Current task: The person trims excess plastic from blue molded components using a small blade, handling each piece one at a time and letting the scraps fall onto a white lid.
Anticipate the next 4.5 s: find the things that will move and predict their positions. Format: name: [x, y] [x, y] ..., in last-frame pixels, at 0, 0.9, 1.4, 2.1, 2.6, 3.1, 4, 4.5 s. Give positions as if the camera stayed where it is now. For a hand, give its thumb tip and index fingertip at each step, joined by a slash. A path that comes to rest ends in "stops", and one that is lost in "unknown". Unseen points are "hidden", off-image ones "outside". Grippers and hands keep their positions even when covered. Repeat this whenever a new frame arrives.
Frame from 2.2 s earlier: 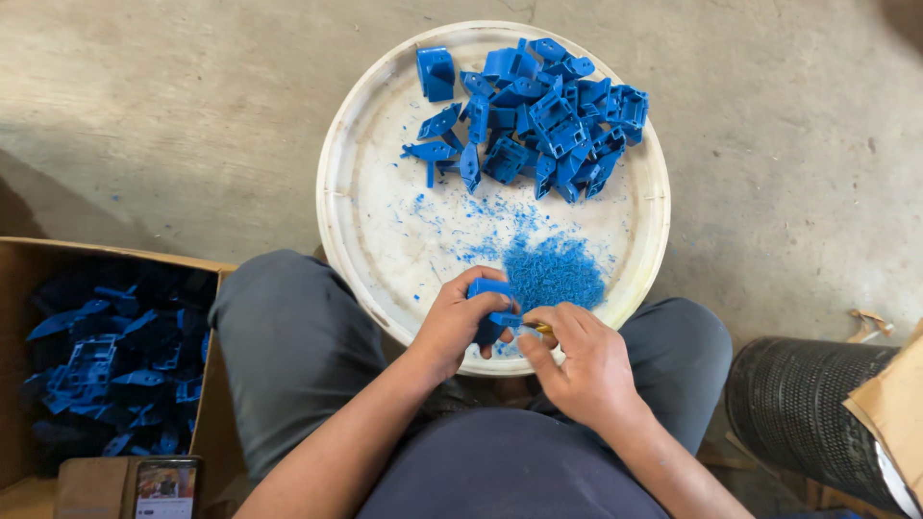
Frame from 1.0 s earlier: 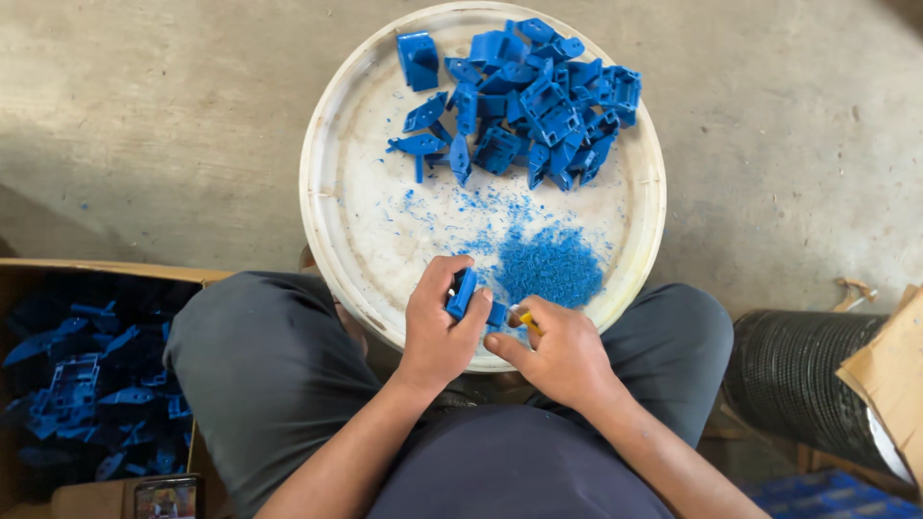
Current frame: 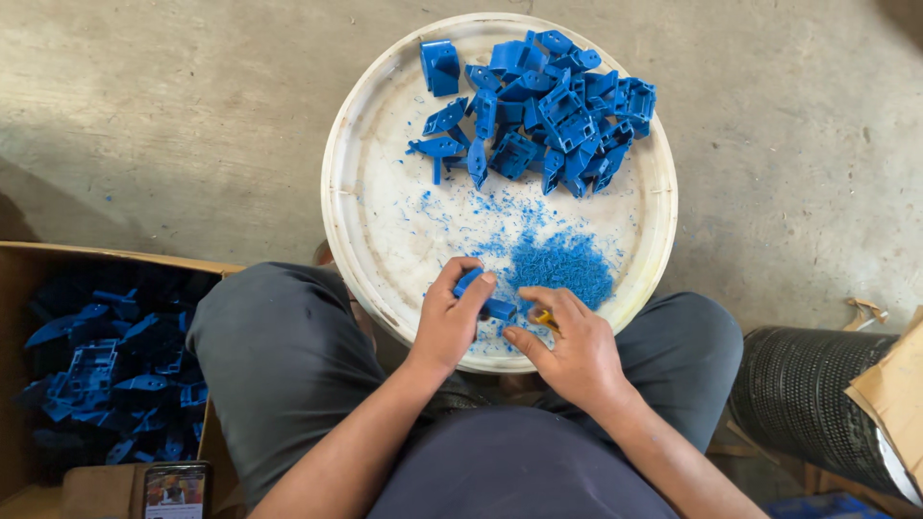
yellow-handled blade: [544, 317] [525, 315] [526, 330] [571, 291] [579, 151] [603, 182] [575, 258] [640, 264]
blue molded plastic component: [485, 297] [484, 315] [486, 317] [148, 380] hidden hidden hidden hidden
blue molded plastic component: [485, 112] [485, 112] [485, 112] [485, 112] [485, 112] [530, 157] [480, 341] [545, 323]
left hand: [490, 276]/[488, 269] [473, 265]/[480, 289] [476, 262]/[486, 285] [128, 346]/[109, 351] [531, 271]/[518, 260] [573, 255]/[548, 213] [548, 240]/[544, 226] [590, 248]/[588, 246]
right hand: [509, 333]/[526, 296] [487, 341]/[521, 315] [491, 338]/[525, 334] [551, 304]/[558, 292] [550, 140]/[557, 142] [565, 103]/[571, 125] [562, 260]/[565, 269] [628, 235]/[630, 247]

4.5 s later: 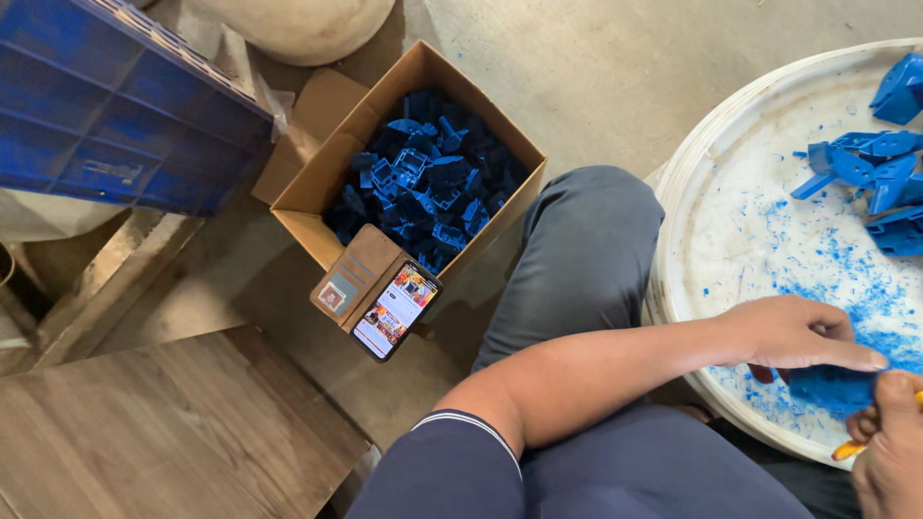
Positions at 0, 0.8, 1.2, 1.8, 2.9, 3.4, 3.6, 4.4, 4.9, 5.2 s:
yellow-handled blade: [883, 425] [885, 391] [853, 380] [794, 378] [757, 375] [753, 373] [751, 372] [730, 382] [743, 372] [737, 375]
blue molded plastic component: [834, 386] [836, 382] [835, 367] [794, 314] [860, 342] [856, 341] [846, 341] [834, 338] [826, 337] [818, 339]
left hand: [881, 363]/[854, 362] [842, 365]/[836, 363] [824, 358]/[814, 355] [716, 305]/[721, 306] [754, 326]/[758, 317] [752, 326]/[755, 316] [751, 329]/[753, 319] [746, 325]/[749, 318] stops
right hand: [891, 387]/[880, 400] [848, 370]/[845, 374] [832, 376]/[842, 388] [776, 372]/[781, 363] [691, 379]/[742, 369] [693, 379]/[740, 373] [688, 378]/[743, 374] [683, 370]/[727, 385] [687, 367]/[736, 375] [686, 367]/[732, 379]

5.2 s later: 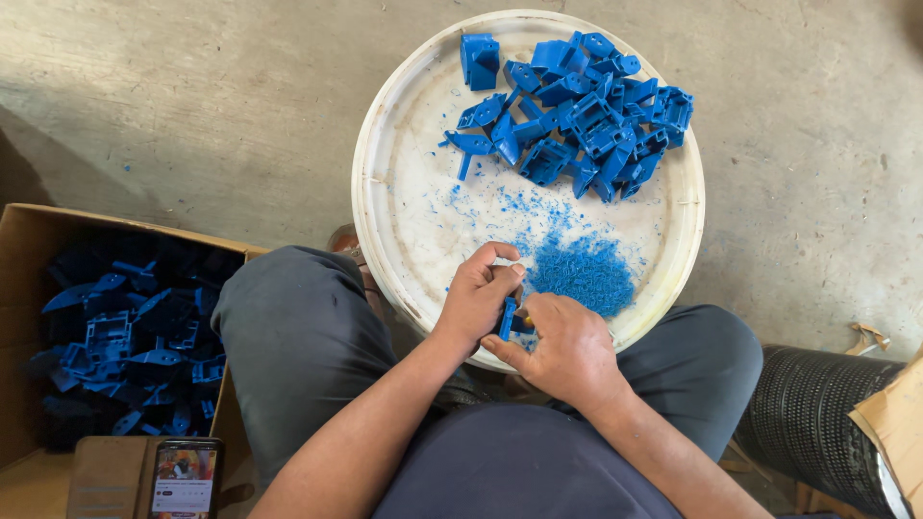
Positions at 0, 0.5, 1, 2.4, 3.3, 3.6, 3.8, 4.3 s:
yellow-handled blade: [526, 320] [522, 334] [528, 328] [557, 299] [548, 293] [546, 298] [543, 302] [538, 306]
left hand: [520, 270]/[521, 260] [516, 266]/[518, 257] [516, 264]/[516, 255] [503, 253]/[517, 276] [506, 258]/[512, 284] stops
right hand: [486, 342]/[527, 323] [487, 339]/[530, 340] [488, 339]/[530, 332] [524, 300]/[535, 303] [501, 338]/[548, 301] [498, 341]/[549, 305] [497, 339]/[545, 307] [494, 339]/[539, 311]

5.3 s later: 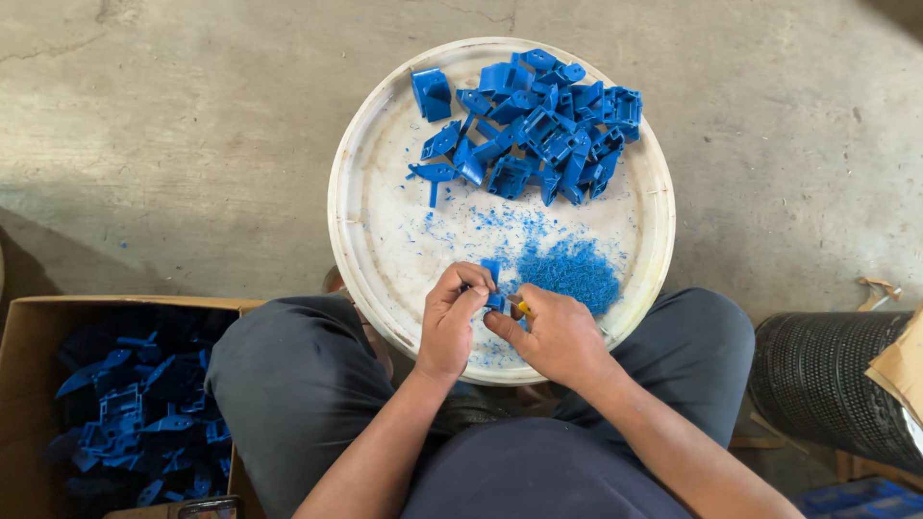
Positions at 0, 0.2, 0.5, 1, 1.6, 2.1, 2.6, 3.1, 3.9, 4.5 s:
yellow-handled blade: [522, 307] [522, 309] [521, 313] [515, 323] [511, 327] [531, 321] [534, 296] [527, 307] [523, 313] [517, 318]
blue molded plastic component: [493, 288] [495, 285] [494, 284] [486, 314] [488, 310] [492, 306] [488, 308] [498, 309] stops
left hand: [482, 292]/[483, 292] [485, 295]/[485, 291] [486, 292]/[484, 288] [471, 263]/[482, 287] [477, 262]/[477, 289] [479, 261]/[477, 295] [479, 263]/[488, 280] [499, 271]/[499, 297] stops
right hand: [486, 320]/[524, 319] [489, 318]/[522, 316] [489, 317]/[522, 323] [521, 317]/[511, 323] [497, 330]/[500, 325] [500, 329]/[505, 312] [535, 302]/[526, 286] [488, 352]/[518, 308] [483, 354]/[521, 316] [482, 356]/[524, 326]

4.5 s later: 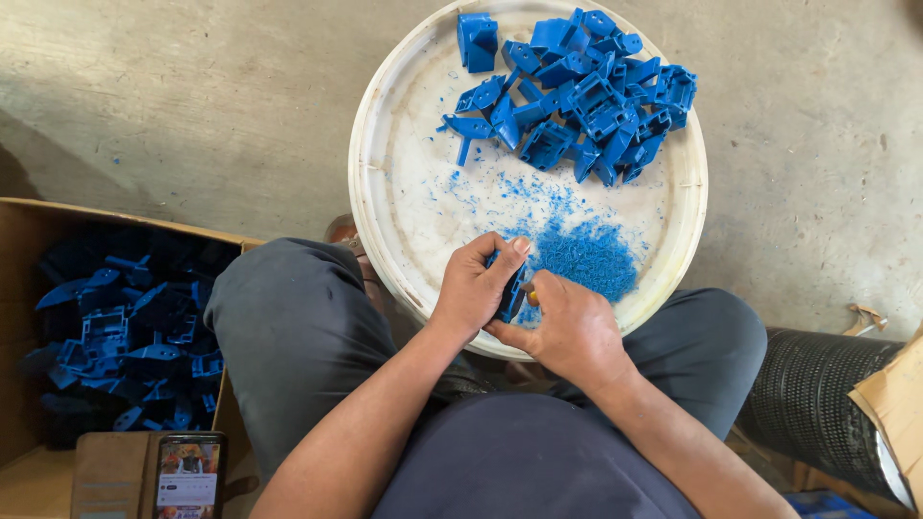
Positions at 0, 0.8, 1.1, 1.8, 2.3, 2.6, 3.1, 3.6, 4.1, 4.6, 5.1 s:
yellow-handled blade: [532, 296] [526, 304] [526, 306] [529, 303] [530, 304] [528, 307] [540, 294] [532, 301] [542, 271] [532, 286] [540, 297]
blue molded plastic component: [509, 288] [508, 283] [508, 282] [510, 282] [509, 283] [510, 284] [504, 270] [509, 267] [507, 285] stops
left hand: [524, 244]/[517, 268] [520, 238]/[511, 267] [514, 234]/[510, 263] [517, 235]/[510, 265] [517, 235]/[509, 265] [516, 235]/[509, 266] [479, 221]/[486, 253] [480, 227]/[490, 251] [498, 231]/[500, 261] stops
right hand: [491, 329]/[537, 305] [491, 324]/[530, 310] [489, 322]/[528, 310] [488, 326]/[532, 309] [489, 325]/[536, 315] [488, 325]/[531, 313] [499, 306]/[536, 312] [502, 295]/[530, 314] [542, 269]/[553, 271] [527, 292]/[541, 295] [503, 321]/[528, 292]

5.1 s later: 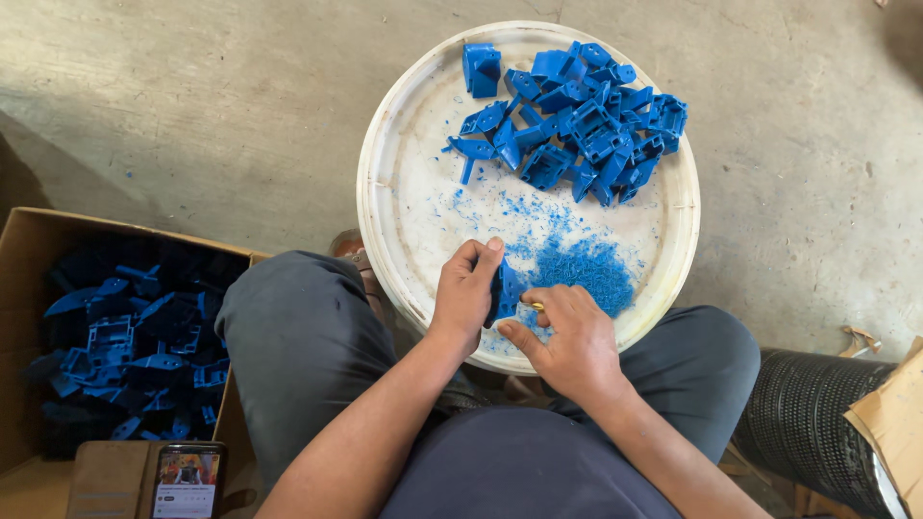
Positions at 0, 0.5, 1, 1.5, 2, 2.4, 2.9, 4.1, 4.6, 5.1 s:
yellow-handled blade: [537, 306] [530, 307] [533, 306] [527, 319] [537, 319] [551, 330] [536, 312] [556, 315] [550, 298] [535, 305]
blue molded plastic component: [505, 293] [508, 293] [509, 293] [507, 295] [501, 292] [518, 284] [512, 289] [516, 285] [513, 300] [511, 311]
left hand: [496, 242]/[495, 270] [501, 243]/[500, 272] [501, 244]/[500, 273] [507, 248]/[503, 275] [501, 246]/[497, 272] [508, 261]/[515, 264] [495, 256]/[496, 275] [507, 256]/[498, 258] [510, 261]/[510, 263] [508, 266]/[505, 267]
right hand: [502, 328]/[525, 301] [498, 327]/[527, 305] [500, 325]/[530, 305] [495, 331]/[528, 325] [505, 334]/[528, 334] [533, 315]/[529, 322] [501, 326]/[542, 319] [531, 296]/[536, 308] [514, 323]/[531, 298] [494, 349]/[535, 312]

